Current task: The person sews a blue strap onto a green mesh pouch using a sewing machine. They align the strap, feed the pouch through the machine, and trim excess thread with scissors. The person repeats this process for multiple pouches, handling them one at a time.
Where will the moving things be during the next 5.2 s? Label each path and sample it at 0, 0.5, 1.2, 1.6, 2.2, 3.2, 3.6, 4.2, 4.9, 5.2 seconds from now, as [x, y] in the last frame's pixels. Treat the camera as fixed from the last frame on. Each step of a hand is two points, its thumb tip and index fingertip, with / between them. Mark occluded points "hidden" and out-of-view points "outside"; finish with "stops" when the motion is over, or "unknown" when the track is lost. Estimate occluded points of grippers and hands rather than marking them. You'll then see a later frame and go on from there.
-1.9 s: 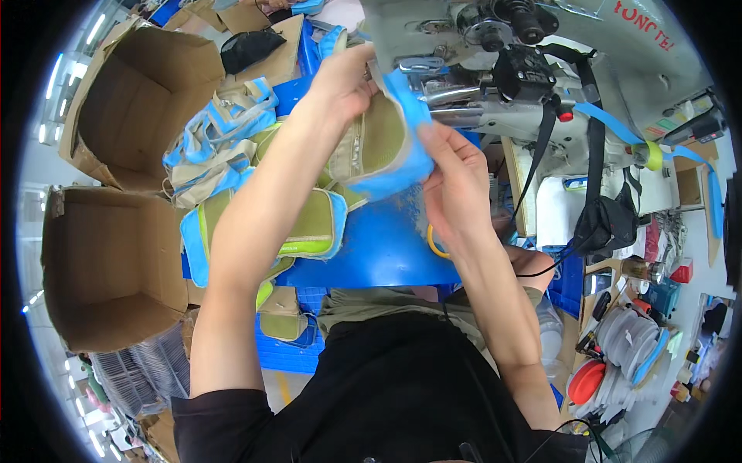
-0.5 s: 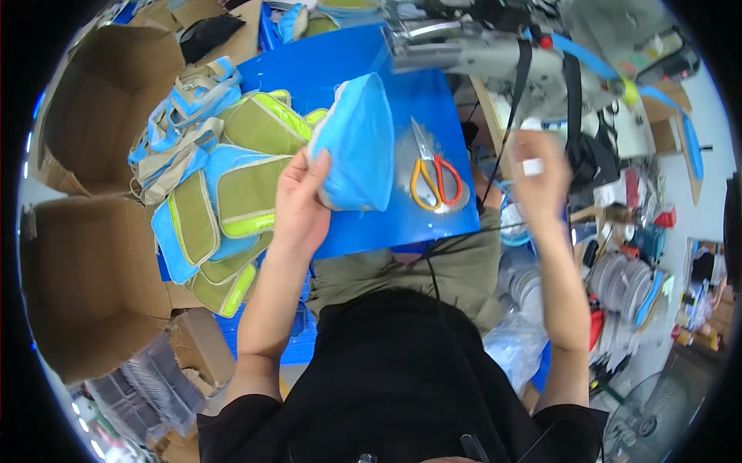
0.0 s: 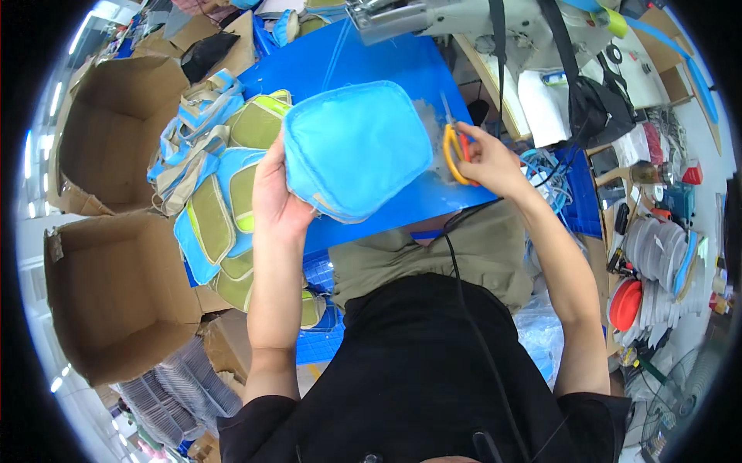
blue and green mesh pouch: [356, 150] [359, 150] [397, 192] [397, 195] [405, 203] [409, 263] [424, 237] [432, 210] [455, 228] [452, 230]
red and yellow scissors: [457, 146] [430, 139] [408, 128] [411, 129] [430, 136] stops
left hand: [282, 128]/[305, 116] [372, 149]/[372, 142] [409, 216]/[408, 187] [409, 218]/[407, 189] [359, 178]/[369, 162] [348, 230]/[377, 231] [373, 200]/[405, 212] [423, 182]/[423, 189] [424, 221]/[436, 232] [418, 219]/[425, 233]
right hand: [459, 167]/[463, 128] [423, 157]/[434, 129] [419, 154]/[423, 147] [419, 151]/[425, 148] [441, 181]/[442, 168] [448, 223]/[464, 239] [469, 181]/[466, 205] [431, 187]/[445, 183] [500, 160]/[494, 190] [498, 162]/[492, 187]

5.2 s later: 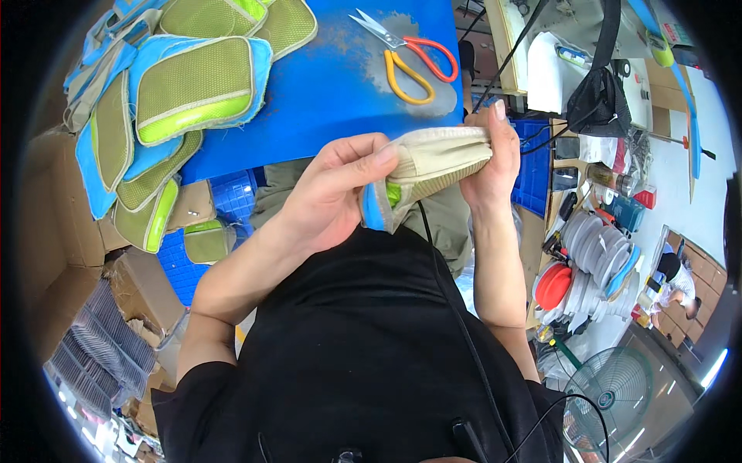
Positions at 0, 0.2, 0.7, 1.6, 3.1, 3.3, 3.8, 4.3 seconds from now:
blue and green mesh pouch: [423, 171] [420, 169] [382, 88] hidden hidden hidden hidden hidden
red and yellow scissors: [408, 54] [408, 54] [402, 69] [392, 98] outside outside outside [426, 82]
left hand: [387, 147]/[391, 168] [396, 161]/[388, 155] [331, 14]/[332, 0] outside outside unknown
right hand: [498, 106]/[479, 133] [489, 135]/[487, 152] [455, 102]/[472, 105] [389, 125]/[407, 78] outside outside outside [418, 109]/[439, 56]

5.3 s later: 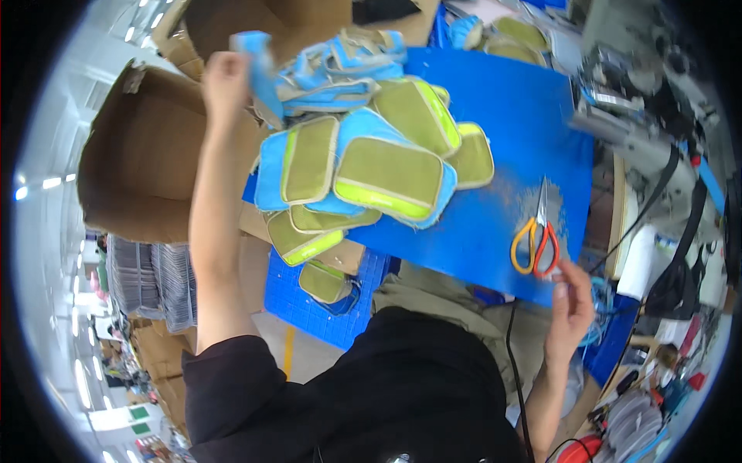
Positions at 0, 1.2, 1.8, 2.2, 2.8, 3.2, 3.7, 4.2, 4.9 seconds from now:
blue and beige zippered strap loop: [260, 75] [497, 194] [506, 192] [483, 198] [490, 187] [500, 225] [499, 229] [493, 228] [505, 264]
left hand: [245, 59]/[245, 64] [456, 114]/[480, 100] [462, 84]/[475, 75] [409, 74]/[430, 70] [422, 88]/[462, 81] [490, 203]/[504, 201] [482, 191]/[496, 181] [468, 197]/[484, 187] [485, 263]/[490, 245]
right hand: [555, 288]/[563, 265] [506, 268]/[523, 239] [533, 278]/[526, 284] [507, 299]/[523, 300] [510, 291]/[520, 290] [496, 269]/[506, 263] [500, 273]/[520, 251] [500, 275]/[507, 268] [510, 281]/[517, 276]

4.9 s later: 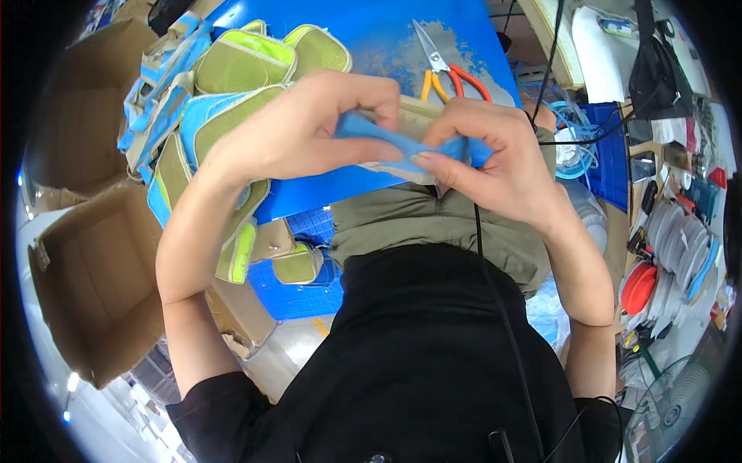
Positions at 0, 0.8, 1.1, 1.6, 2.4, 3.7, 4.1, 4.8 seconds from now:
blue and beige zippered strap loop: [406, 145] [390, 147] [382, 142] [379, 153] [385, 132] [405, 126] [398, 125] [391, 152]
left hand: [380, 159]/[369, 133] [367, 141]/[347, 133] [360, 139]/[336, 132] [374, 146]/[360, 134] [327, 130]/[310, 122] [299, 117]/[281, 114] [357, 143]/[343, 137] [379, 148]/[366, 133]
right hand: [428, 162]/[433, 150] [415, 145]/[415, 133] [403, 147]/[411, 140] [400, 152]/[407, 143] [443, 175]/[447, 144] [490, 161]/[512, 161] [466, 161]/[464, 114] [406, 156]/[416, 151]

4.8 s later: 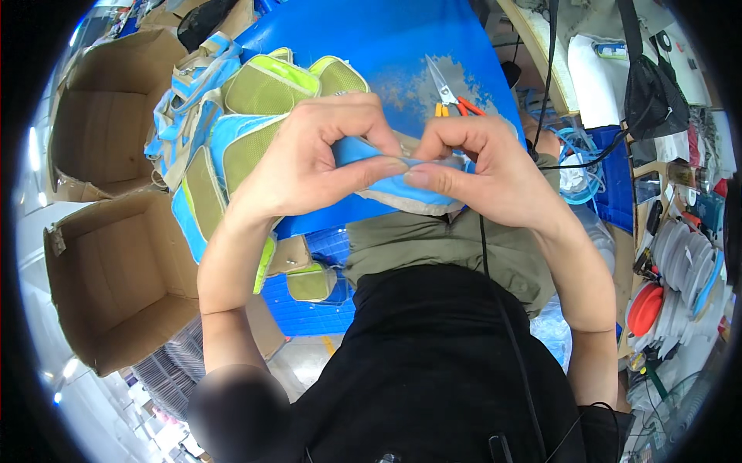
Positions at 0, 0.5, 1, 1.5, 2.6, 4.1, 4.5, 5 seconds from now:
blue and beige zippered strap loop: [400, 176] [415, 205] [412, 230] [383, 218] [359, 175] [382, 159] [386, 152] [391, 154]
green mesh pouch panel: [245, 153] [245, 153] [245, 153] [275, 161] [333, 146] [389, 110] [404, 107] [415, 107]
left hand: [390, 173]/[380, 160] [415, 199]/[410, 186] [402, 226]/[399, 214] [252, 137]/[245, 125] [336, 146]/[333, 136] [350, 116]/[326, 113] [353, 119]/[329, 123] [358, 125]/[333, 129]
right hand: [412, 180]/[421, 176] [438, 207]/[450, 202] [439, 226]/[437, 222] [432, 233]/[428, 230] [406, 161]/[405, 156] [421, 151]/[433, 142] [441, 144]/[462, 145] [445, 142]/[476, 144]

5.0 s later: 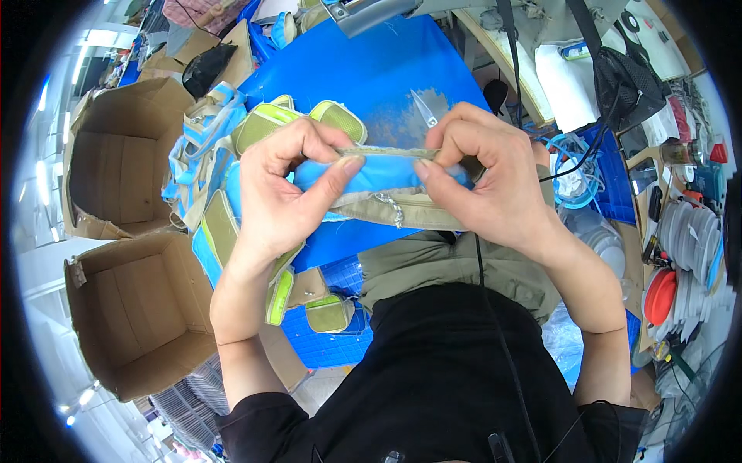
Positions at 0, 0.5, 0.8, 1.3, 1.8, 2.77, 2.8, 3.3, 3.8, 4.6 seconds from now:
blue and beige zippered strap loop: [383, 188] [384, 215] [352, 243] [313, 178] [323, 78] [325, 73] [326, 71] [333, 53] [322, 29] [331, 68]
green mesh pouch panel: [388, 152] [382, 173] [346, 203] [395, 189] [386, 76] [378, 68] [378, 65] [368, 61] [349, 44] [354, 14]
left hand: [354, 167]/[334, 172] [342, 185]/[319, 191] [314, 197]/[277, 203] [296, 99]/[274, 80] [307, 5]/outside outside outside [354, 22]/[351, 22] [338, 55]/[326, 52] [357, 108]/[372, 93]
right hand: [426, 172]/[453, 170] [421, 189]/[458, 190] [409, 216]/[431, 203] [352, 147]/[338, 131] [345, 36]/[334, 37] [347, 17]/[339, 25] [347, 16]/[339, 24] [362, 31]/[352, 36] [356, 36]/[352, 32] [368, 48]/[351, 47]

